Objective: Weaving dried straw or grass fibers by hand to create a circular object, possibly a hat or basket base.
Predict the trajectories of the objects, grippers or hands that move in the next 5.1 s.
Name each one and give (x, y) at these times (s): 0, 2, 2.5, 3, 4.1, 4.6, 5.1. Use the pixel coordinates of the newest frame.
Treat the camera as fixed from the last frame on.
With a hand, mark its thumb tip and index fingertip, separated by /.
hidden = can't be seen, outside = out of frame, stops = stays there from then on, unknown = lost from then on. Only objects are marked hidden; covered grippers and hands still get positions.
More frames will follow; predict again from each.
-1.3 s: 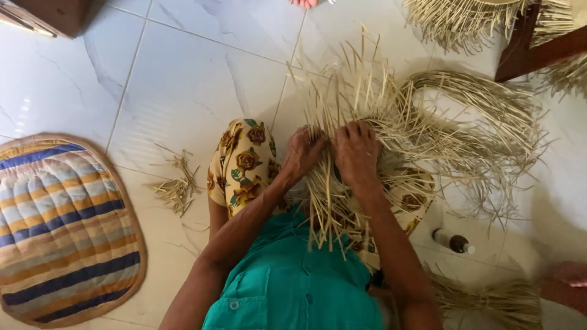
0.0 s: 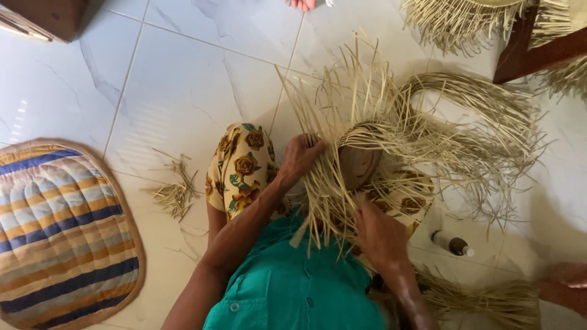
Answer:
knife with a dark blade: hidden hidden (492, 295) (381, 167) (336, 210) (345, 242) hidden
single long straw strand: hidden (471, 132) (440, 103) (457, 137) (346, 177) (335, 142) (244, 111)
left hand: (329, 144)/(319, 157) (356, 168)/(363, 171) (351, 166)/(355, 159) (350, 171)/(351, 172) (347, 162)/(349, 163) (337, 182)/(351, 187) (226, 138)/(242, 137)

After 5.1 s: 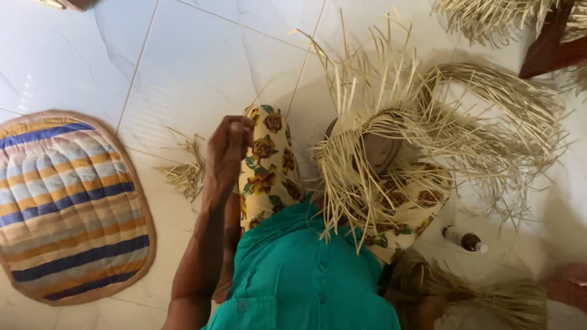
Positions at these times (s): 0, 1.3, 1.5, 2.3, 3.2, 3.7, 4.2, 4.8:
partly woven straw hat on a round form: (376, 138) (376, 138) (376, 138) (362, 143) (369, 140) stops
single long straw strand: (259, 96) (344, 199) (384, 171) hidden hidden hidden hidden hidden
left hand: (239, 125)/(255, 124) (345, 195)/(350, 198) (330, 147)/(320, 127) (311, 151)/(314, 141) (322, 137)/(325, 134) stops
right hand: (422, 309)/(409, 309) (356, 207)/(352, 194) (424, 200)/(420, 194) (345, 155)/(334, 144) (329, 146)/(328, 142) (332, 144)/(326, 143) (329, 142)/(328, 138) (331, 136)/(341, 136)

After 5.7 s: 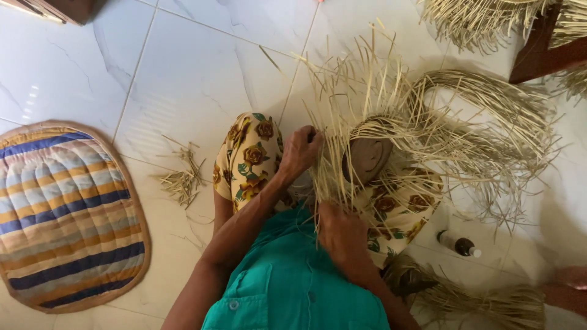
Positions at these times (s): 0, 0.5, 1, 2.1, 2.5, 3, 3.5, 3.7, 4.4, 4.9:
left hand: (319, 135)/(314, 144) (315, 140)/(322, 125) (323, 151)/(332, 133) (326, 144)/(323, 141) (342, 139)/(326, 155) (342, 142)/(324, 154) (344, 139)/(319, 155) (341, 142)/(327, 155) (339, 139)/(319, 153) (341, 144)/(336, 135)
right hand: (323, 216)/(324, 211) (399, 141)/(411, 135) (385, 138)/(404, 131) (342, 160)/(349, 141) (330, 189)/(330, 183) (363, 142)/(364, 149) (346, 103)/(348, 109) (339, 92)/(343, 67) (344, 152)/(345, 147) (282, 168)/(291, 173)

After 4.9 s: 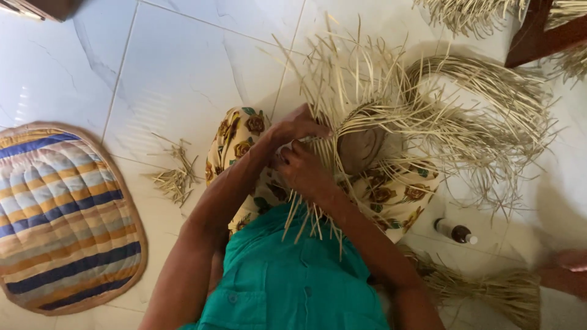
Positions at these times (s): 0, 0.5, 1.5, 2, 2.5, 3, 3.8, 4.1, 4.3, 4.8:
partly woven straw hat on a round form: (358, 134) (356, 135) (349, 129) (344, 126) (342, 126) (343, 129) (348, 128) stops
left hand: (332, 135)/(328, 125) (311, 131)/(303, 130) (297, 142)/(303, 145) (301, 141)/(302, 141) (303, 139)/(304, 136) (306, 137)/(304, 143) (308, 141)/(309, 145) (308, 142)/(310, 141) (308, 137)/(306, 144) (313, 137)/(307, 144)
right hand: (271, 160)/(281, 165) (259, 170)/(268, 171) (307, 138)/(309, 133) (303, 138)/(306, 135) (305, 123)/(310, 128) (307, 148)/(309, 138) (306, 131)/(318, 129) (309, 141)/(320, 149) (311, 157)/(313, 149) (317, 133)/(319, 115)

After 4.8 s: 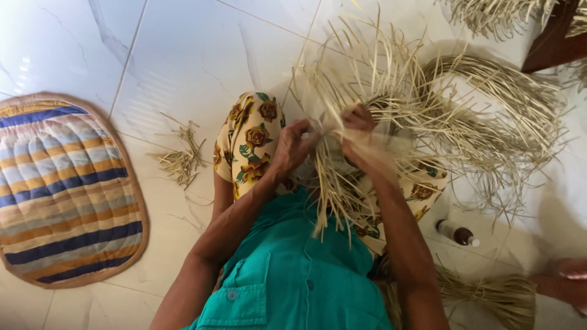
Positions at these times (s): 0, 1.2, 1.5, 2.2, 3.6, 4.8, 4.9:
left hand: (326, 132)/(319, 138) (328, 128)/(327, 130) (329, 126)/(327, 131) (329, 127)/(328, 131) (333, 126)/(322, 137) (342, 125)/(334, 130) (341, 125)/(332, 130)
right hand: (329, 127)/(333, 108) (332, 130)/(324, 122) (338, 127)/(335, 127) (337, 144)/(329, 120) (337, 138)/(328, 129) (343, 128)/(341, 122) (341, 121)/(347, 117)

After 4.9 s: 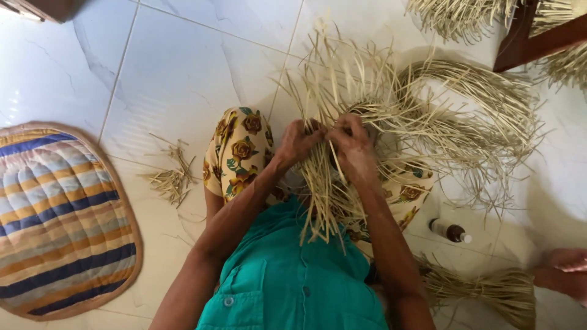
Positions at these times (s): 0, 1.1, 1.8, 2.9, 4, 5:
left hand: (328, 133)/(320, 138) (341, 130)/(318, 145) (338, 128)/(314, 141) (338, 131)/(316, 138) (335, 125)/(319, 134) (310, 133)/(309, 129)
right hand: (328, 130)/(333, 125) (336, 119)/(336, 115) (336, 124)/(333, 118) (346, 129)/(352, 129) (333, 138)/(332, 133) (259, 160)/(273, 171)

